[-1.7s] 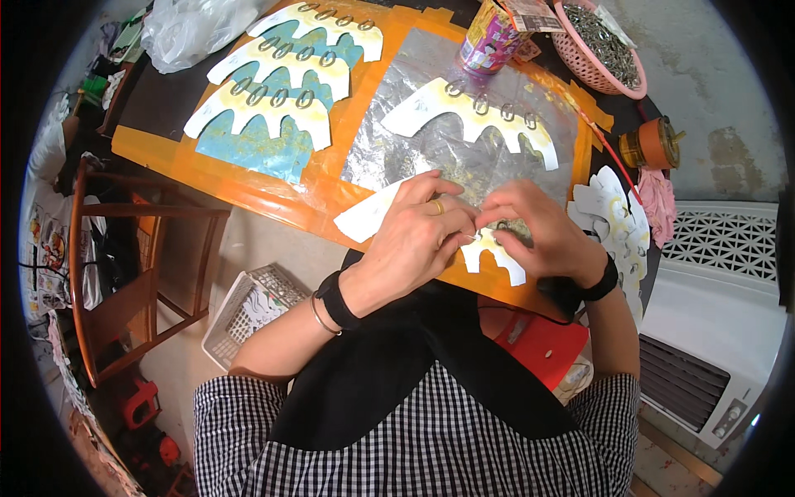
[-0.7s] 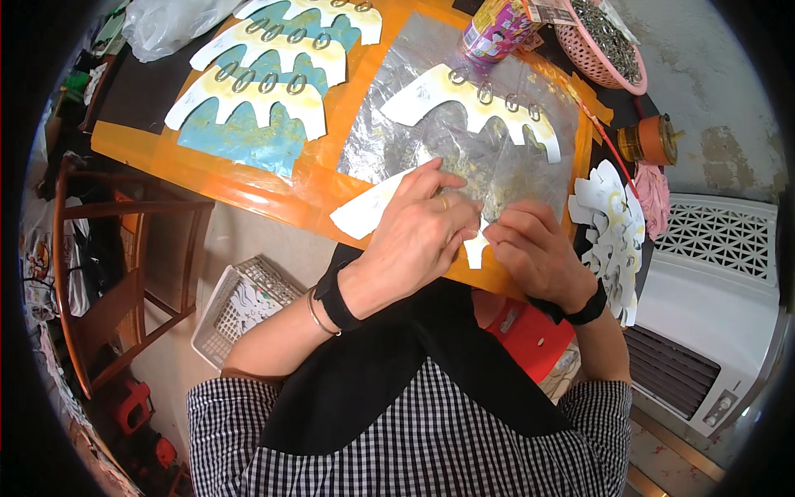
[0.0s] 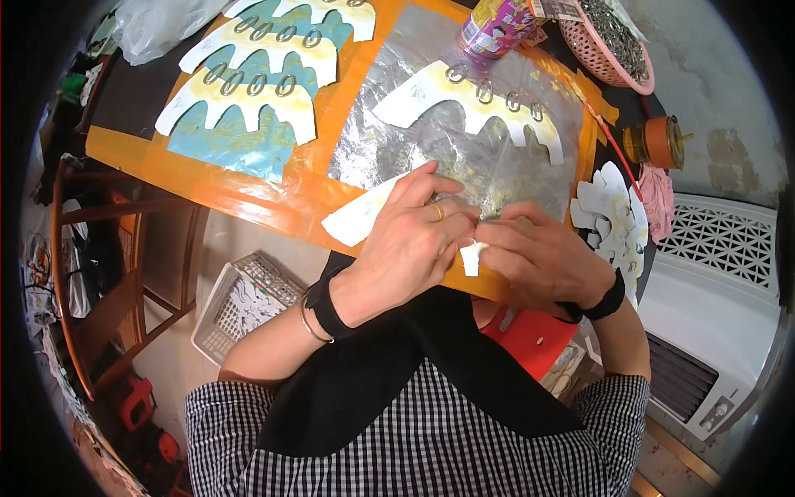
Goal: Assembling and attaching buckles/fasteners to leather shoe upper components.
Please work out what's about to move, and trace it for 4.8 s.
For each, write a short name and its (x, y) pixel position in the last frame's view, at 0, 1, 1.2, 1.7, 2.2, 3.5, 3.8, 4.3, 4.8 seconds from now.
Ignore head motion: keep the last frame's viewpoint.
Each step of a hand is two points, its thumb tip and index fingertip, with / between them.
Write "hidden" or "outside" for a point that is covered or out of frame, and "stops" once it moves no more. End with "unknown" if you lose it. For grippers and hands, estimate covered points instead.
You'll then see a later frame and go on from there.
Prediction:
left hand: (458, 238)/(466, 230) (455, 239)/(465, 231) (454, 240)/(464, 232) (454, 241)/(465, 233) (448, 239)/(458, 231) (456, 230)/(447, 222) (448, 237)/(445, 225) (442, 226)/(437, 219) (436, 228)/(436, 213)
right hand: (496, 268)/(483, 254) (494, 266)/(474, 254) (491, 263)/(472, 248) (495, 273)/(484, 250) (492, 276)/(479, 247) (490, 279)/(479, 249) (488, 283)/(477, 253) (484, 286)/(473, 251) (482, 283)/(475, 253)

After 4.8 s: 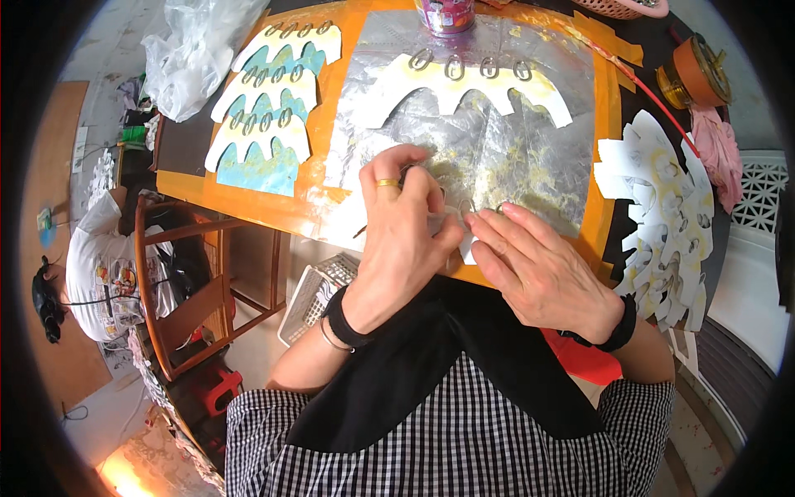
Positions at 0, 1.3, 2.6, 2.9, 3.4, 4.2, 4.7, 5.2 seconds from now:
white scalloped leather shoe piece with metal rings: (447, 224) (452, 225) (452, 225) (451, 226) (449, 226) (438, 192) (420, 224) (410, 219)
left hand: (441, 218)/(432, 203) (448, 230)/(469, 213) (450, 225)/(461, 218) (445, 239)/(457, 229) (456, 237)/(443, 229) (425, 230)/(388, 214) (423, 217)/(440, 191) (418, 205)/(440, 214)
right hand: (493, 273)/(483, 240) (496, 236)/(490, 215) (490, 235)/(485, 222) (490, 244)/(485, 227) (487, 237)/(494, 226) (477, 217)/(489, 193) (445, 235)/(450, 208) (438, 215)/(452, 218)

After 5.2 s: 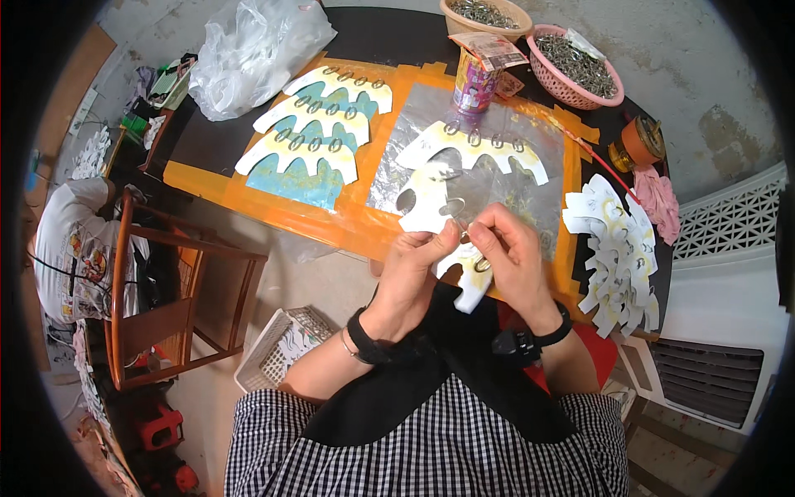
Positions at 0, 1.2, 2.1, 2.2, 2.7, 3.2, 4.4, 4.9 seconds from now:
white scalloped leather shoe piece with metal rings: (442, 234) (450, 233) (446, 230) (442, 231) (447, 229) (450, 237) (429, 250) (425, 255)
left hand: (454, 221)/(463, 233) (462, 231)/(468, 235) (452, 226)/(463, 217) (450, 226)/(459, 219) (447, 217)/(451, 216) (430, 220)/(436, 224) (398, 235)/(414, 217) (385, 245)/(416, 238)
right hand: (466, 230)/(471, 236) (464, 251)/(475, 251) (465, 236)/(472, 230) (462, 239)/(469, 233) (487, 210)/(468, 215) (474, 227)/(473, 221) (425, 239)/(426, 236) (434, 250)/(425, 240)

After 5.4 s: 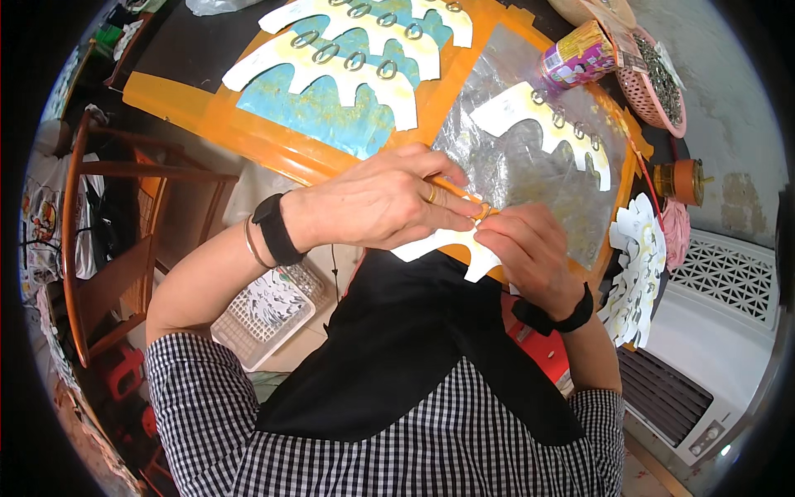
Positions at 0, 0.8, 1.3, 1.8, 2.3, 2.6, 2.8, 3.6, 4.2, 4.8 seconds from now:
white scalloped leather shoe piece with metal rings: (479, 245) (480, 246) (480, 245) (481, 242) (475, 245) (476, 245) (476, 245) (477, 247) (477, 245) (504, 239)
left hand: (426, 230)/(470, 220) (428, 236)/(469, 225) (429, 233)/(466, 219) (436, 213)/(450, 206) (424, 171)/(417, 154) (436, 218)/(460, 212) (434, 217)/(454, 212) (440, 224)/(470, 220) (444, 212)/(477, 211) (435, 238)/(468, 237)
right hand: (490, 248)/(484, 236) (495, 258)/(496, 249) (489, 259)/(494, 253) (467, 274)/(475, 232) (467, 266)/(466, 234) (477, 261)/(475, 236) (483, 251)/(485, 236) (483, 234)/(491, 227) (479, 235)/(487, 228) (496, 235)/(492, 226)

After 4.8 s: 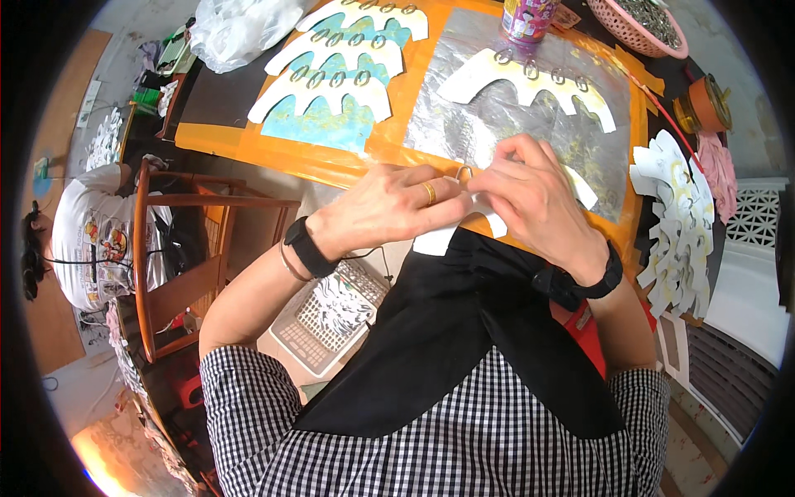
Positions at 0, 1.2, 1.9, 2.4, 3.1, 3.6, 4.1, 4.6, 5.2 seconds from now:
left hand: (434, 209)/(461, 202) (449, 202)/(456, 172) (454, 203)/(456, 174) (464, 194)/(459, 174) (451, 191)/(453, 183) (458, 206)/(459, 176) (454, 208)/(462, 190) (436, 221)/(457, 200) (449, 254)/(454, 211)
right hand: (492, 197)/(482, 187) (471, 198)/(474, 192) (476, 188)/(480, 187) (486, 193)/(483, 189) (476, 202)/(479, 195) (478, 199)/(482, 193) (482, 203)/(482, 194) (484, 218)/(480, 205) (491, 254)/(485, 215)

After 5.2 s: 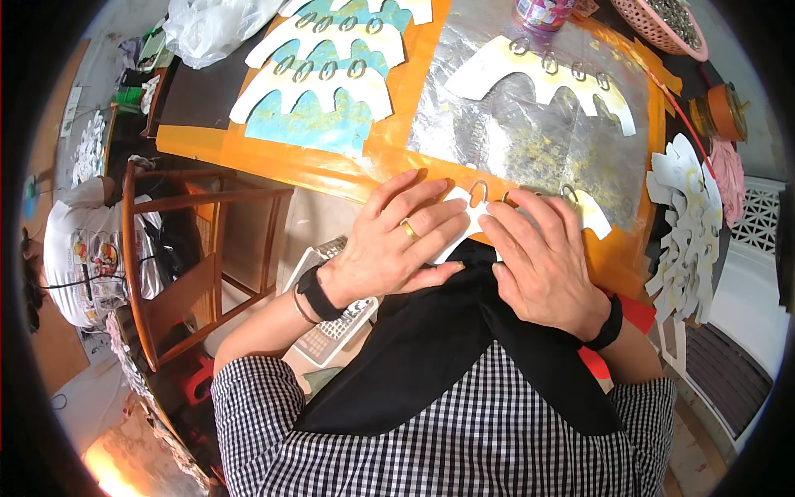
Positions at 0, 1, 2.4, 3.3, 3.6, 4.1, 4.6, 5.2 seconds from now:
white scalloped leather shoe piece with metal rings: (509, 221) (509, 223) (522, 219) (505, 206) (502, 195) (525, 163) (522, 169) (508, 169)
left hand: (456, 262)/(462, 218) (455, 221)/(435, 170) (488, 180)/(492, 172) (490, 135)/(483, 175) (434, 92)/(498, 148) (488, 129)/(459, 89) (515, 128)/(459, 64) (449, 89)/(497, 101)
right hand: (501, 263)/(496, 223) (487, 262)/(491, 221) (510, 214)/(533, 208) (504, 186)/(511, 199) (500, 172)/(514, 187) (525, 139)/(527, 158) (569, 134)/(547, 132) (546, 101)/(551, 141)

